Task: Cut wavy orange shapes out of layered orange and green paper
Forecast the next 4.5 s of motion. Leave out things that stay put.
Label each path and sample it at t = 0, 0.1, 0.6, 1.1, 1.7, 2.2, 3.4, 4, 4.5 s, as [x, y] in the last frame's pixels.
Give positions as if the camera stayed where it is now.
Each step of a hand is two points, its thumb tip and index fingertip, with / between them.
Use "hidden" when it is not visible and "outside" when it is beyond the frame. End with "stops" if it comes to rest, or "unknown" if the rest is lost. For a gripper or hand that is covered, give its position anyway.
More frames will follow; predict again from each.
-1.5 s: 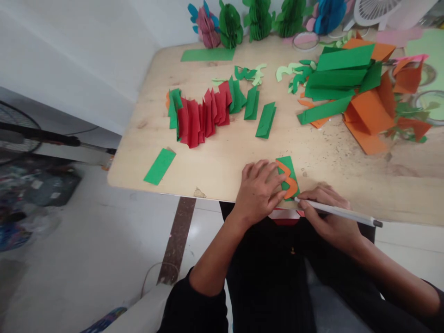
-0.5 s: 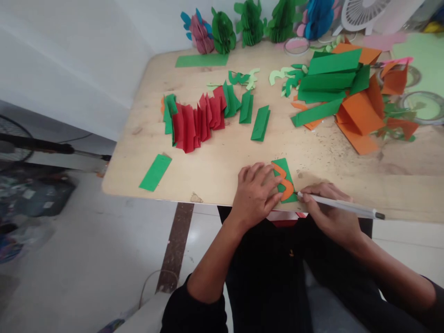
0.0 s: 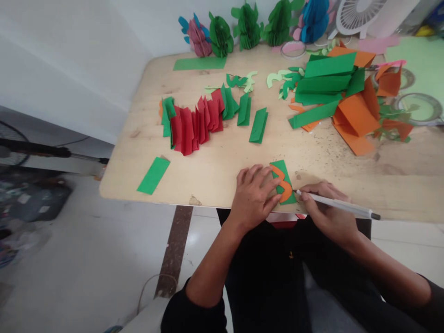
white pen: [337, 204] [337, 204] [333, 200] [331, 213] [315, 221] [314, 222] [316, 202] [313, 202] [322, 206]
left hand: [281, 195]/[280, 183] [281, 196]/[280, 183] [281, 195]/[280, 183] [281, 196]/[281, 184] [277, 196]/[277, 183] [274, 213]/[277, 196] [270, 217]/[284, 197] stops
right hand: [302, 193]/[301, 195] [301, 193]/[300, 195] [300, 190]/[298, 191] [302, 194]/[293, 187] [295, 200]/[286, 192] [295, 200]/[286, 192] [287, 193]/[281, 190] [286, 192]/[280, 190] [292, 194]/[287, 193]

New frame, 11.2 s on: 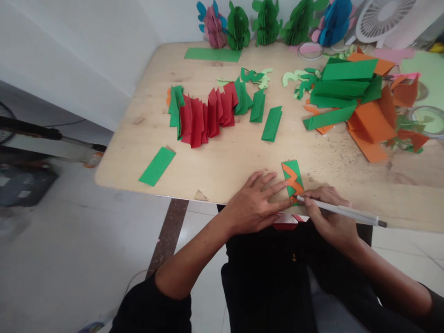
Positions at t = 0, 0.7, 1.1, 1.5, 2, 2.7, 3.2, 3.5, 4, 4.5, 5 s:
white pen: [341, 211] [342, 212] [329, 221] [329, 223] [329, 224] [332, 189] [324, 184] [323, 184] [323, 186] [325, 189] [329, 193]
right hand: [305, 199]/[302, 201] [310, 197]/[303, 189] [305, 201]/[297, 191] [304, 201]/[297, 191] [304, 201]/[296, 190] [301, 181]/[294, 175] [295, 176]/[290, 173] [295, 176]/[290, 173] [295, 176]/[290, 174] [297, 178]/[292, 176] [300, 183]/[295, 178]

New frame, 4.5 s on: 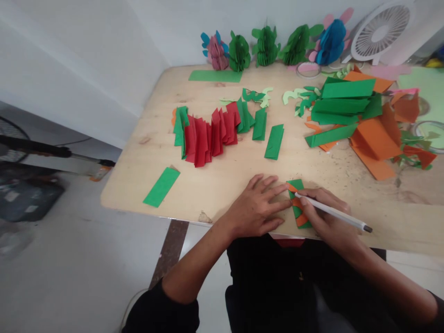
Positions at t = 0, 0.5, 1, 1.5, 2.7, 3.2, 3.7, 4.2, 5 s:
white pen: [333, 212] [338, 217] [341, 219] [343, 218] [340, 214] [344, 213] [343, 213] [335, 207] [357, 224]
right hand: [303, 199]/[298, 197] [306, 204]/[301, 199] [307, 205]/[303, 202] [309, 205]/[304, 201] [306, 203]/[302, 202] [309, 202]/[304, 200] [308, 201]/[304, 200] [302, 198]/[299, 196] [323, 208]/[314, 201]

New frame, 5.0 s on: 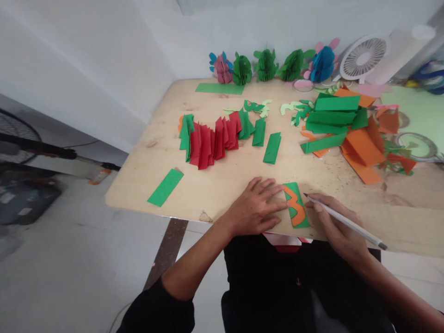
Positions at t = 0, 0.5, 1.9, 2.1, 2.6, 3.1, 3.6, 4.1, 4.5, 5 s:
white pen: [345, 221] [341, 228] [347, 236] [354, 233] [353, 234] [358, 235] [363, 239] [369, 239] stops
wavy orange paper template: [292, 203] [294, 204] [321, 207] [327, 201] [328, 202] [331, 199] stops
folded green paper strip: [296, 204] [296, 204] [296, 204] [296, 206] [291, 200] [287, 196] [266, 153] [264, 161] stops
folded green paper strip: [322, 144] [322, 144] [322, 144] [322, 144] [322, 144] [322, 144] [322, 144] [322, 146] [321, 146] [300, 158]
folded green paper strip: hidden hidden hidden hidden hidden hidden hidden [328, 148] [327, 149] [312, 159]
left hand: [280, 221]/[288, 208] [282, 197]/[285, 191] [299, 203]/[300, 203] [306, 215]/[302, 201] [305, 225]/[305, 224] [280, 209]/[282, 207] [276, 171]/[280, 161] [301, 151]/[304, 144] [306, 149]/[307, 153] [303, 171]/[303, 175]
right hand: [315, 207]/[308, 202] [320, 210]/[313, 199] [330, 215]/[323, 207] [335, 212]/[331, 203] [335, 212]/[330, 203] [340, 211]/[334, 201] [341, 210]/[337, 200] stops

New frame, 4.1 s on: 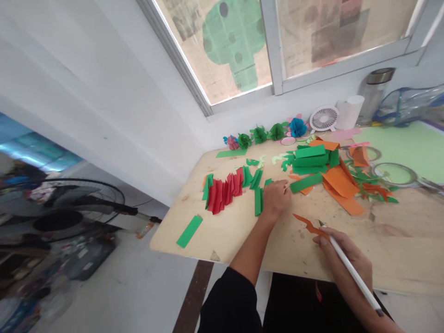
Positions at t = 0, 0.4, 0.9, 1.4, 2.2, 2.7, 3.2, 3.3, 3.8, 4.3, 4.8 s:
white pen: [351, 268] [351, 268] [353, 269] [354, 270] [353, 268] [353, 265] [353, 270] [356, 272] [365, 276] [363, 275] [334, 270]
wavy orange paper template: [310, 226] [310, 226] [311, 225] [311, 226] [311, 224] [310, 224] [307, 229] [310, 230] [315, 231] [313, 231] [302, 236]
folded green paper strip: [306, 182] [304, 183] [286, 196] [285, 198] [279, 238] [289, 245] [289, 245] [292, 248] [288, 245] [290, 249] [299, 245]
folded green paper strip: [307, 184] [306, 185] [291, 195] [289, 199] stops
left hand: [287, 189]/[289, 183] [290, 187]/[293, 190] [289, 206]/[289, 210] [283, 209]/[286, 208] [268, 243]/[275, 235] [286, 248]/[290, 246] [286, 246]/[291, 239] [287, 241]/[293, 237] [283, 242]/[274, 244] [280, 257]/[289, 253] [297, 254]/[296, 246]
right hand: [320, 238]/[320, 232] [321, 238]/[322, 231] [320, 237]/[321, 230] [321, 238]/[323, 231] [322, 235]/[323, 230] [320, 234]/[321, 230] [317, 238]/[319, 232] [320, 239]/[322, 234] [326, 242]/[327, 236] [323, 242]/[325, 236] [306, 246]/[305, 237]

